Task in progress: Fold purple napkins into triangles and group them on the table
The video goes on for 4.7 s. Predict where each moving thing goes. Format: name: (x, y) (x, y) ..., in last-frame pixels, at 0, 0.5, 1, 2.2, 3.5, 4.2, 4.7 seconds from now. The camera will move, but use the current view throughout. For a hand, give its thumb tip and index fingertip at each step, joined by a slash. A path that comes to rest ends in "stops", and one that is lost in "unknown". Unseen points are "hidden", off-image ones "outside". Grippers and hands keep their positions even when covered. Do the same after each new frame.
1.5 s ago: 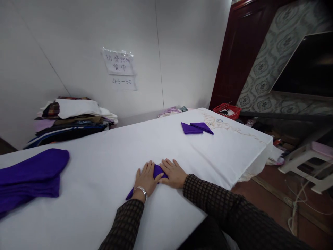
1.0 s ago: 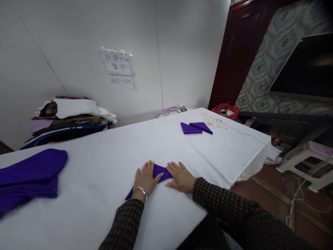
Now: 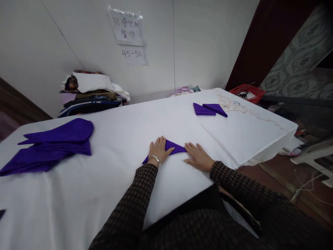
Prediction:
purple napkin folded into a triangle: (166, 149) (166, 149) (166, 149) (166, 149) (163, 147) (166, 150) (174, 151)
right hand: (184, 161)/(183, 147) (189, 150)/(186, 146) (185, 150)/(185, 150) (174, 162)/(173, 147) (173, 162)/(172, 147) (171, 148)/(171, 132) (178, 151)/(172, 147)

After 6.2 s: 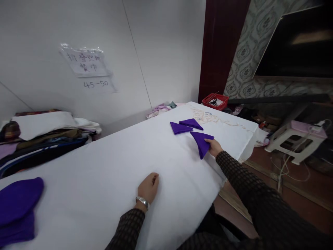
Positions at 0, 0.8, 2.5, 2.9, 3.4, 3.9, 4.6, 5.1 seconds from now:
left hand: (156, 178)/(158, 177) (157, 177)/(158, 177) (157, 177)/(159, 177) (156, 178)/(158, 177) (157, 177)/(158, 177) (157, 177)/(158, 177) (157, 177)/(159, 176) (137, 194)/(138, 192)
right hand: (203, 140)/(204, 137) (203, 131)/(203, 132) unknown

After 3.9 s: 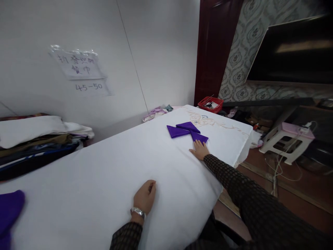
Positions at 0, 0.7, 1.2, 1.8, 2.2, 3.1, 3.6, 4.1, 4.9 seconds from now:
purple cloth napkin: (9, 210) (9, 210) (9, 210) (9, 210) (9, 210) (9, 210) outside (129, 192) (122, 216)
left hand: (154, 184)/(156, 184) (155, 184)/(156, 183) (133, 205)/(134, 202) (60, 246)/(64, 246) outside/(61, 249) unknown
right hand: (190, 149)/(194, 142) (190, 153)/(193, 145) (175, 166)/(176, 155) (120, 244)/(114, 228) (126, 241)/(119, 235) (129, 241)/(118, 239) (128, 236)/(119, 228) (132, 200)/(131, 188) outside

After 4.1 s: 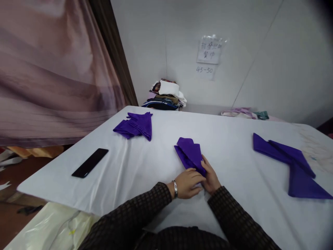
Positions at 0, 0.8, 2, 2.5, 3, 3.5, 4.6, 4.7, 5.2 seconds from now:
purple cloth napkin: (190, 154) (181, 164) (190, 176) (191, 178) (195, 176) (197, 169) (188, 170) stops
left hand: (201, 188)/(206, 182) (177, 151)/(181, 154) (193, 163)/(194, 162) (196, 166)/(196, 166) (195, 172)/(198, 165) (173, 156)/(171, 150) (177, 181)/(176, 169) (177, 183)/(175, 168) (191, 140)/(184, 143)
right hand: (202, 162)/(201, 154) (186, 186)/(181, 176) (201, 177)/(197, 164) (199, 175)/(198, 177) (212, 167)/(208, 168) (239, 165)/(234, 164) (237, 168)/(231, 169) (237, 168)/(232, 170) (236, 170)/(232, 173)

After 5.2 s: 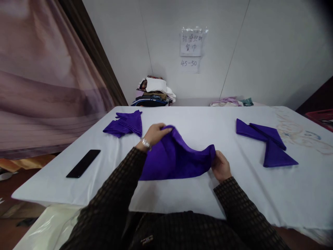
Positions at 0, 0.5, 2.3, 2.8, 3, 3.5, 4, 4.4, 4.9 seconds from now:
purple cloth napkin: (175, 158) (181, 157) (179, 153) (183, 112) (180, 87) (179, 146) (180, 164) (184, 153) (185, 147)
left hand: (173, 129)/(169, 133) (190, 137)/(188, 128) (147, 172)/(149, 166) (145, 89)/(147, 88) (132, 72)/(128, 64) (134, 151)/(136, 146) (133, 170)/(139, 163) (147, 147)/(147, 146) (156, 132)/(154, 137)
right hand: (216, 151)/(213, 154) (220, 153)/(217, 152) (221, 167)/(219, 160) (228, 107)/(232, 98) (252, 91)/(261, 80) (239, 167)/(234, 162) (248, 189)/(233, 172) (228, 155)/(232, 165) (219, 139)/(220, 142)

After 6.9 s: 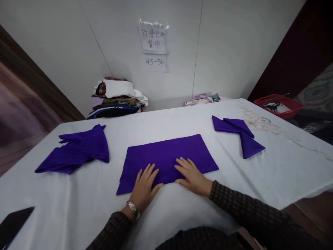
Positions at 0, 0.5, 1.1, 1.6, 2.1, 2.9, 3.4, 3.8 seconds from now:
left hand: (160, 182)/(159, 170) (167, 186)/(163, 170) (203, 191)/(196, 169) (137, 198)/(131, 183) (158, 198)/(152, 178) (156, 195)/(153, 177) (156, 171)/(154, 160) (156, 156)/(151, 147)
right hand: (177, 181)/(174, 166) (194, 184)/(193, 167) (208, 183)/(206, 167) (208, 183)/(206, 167) (203, 181)/(202, 166) (201, 184)/(199, 168) (176, 175)/(176, 159) (163, 156)/(164, 146)

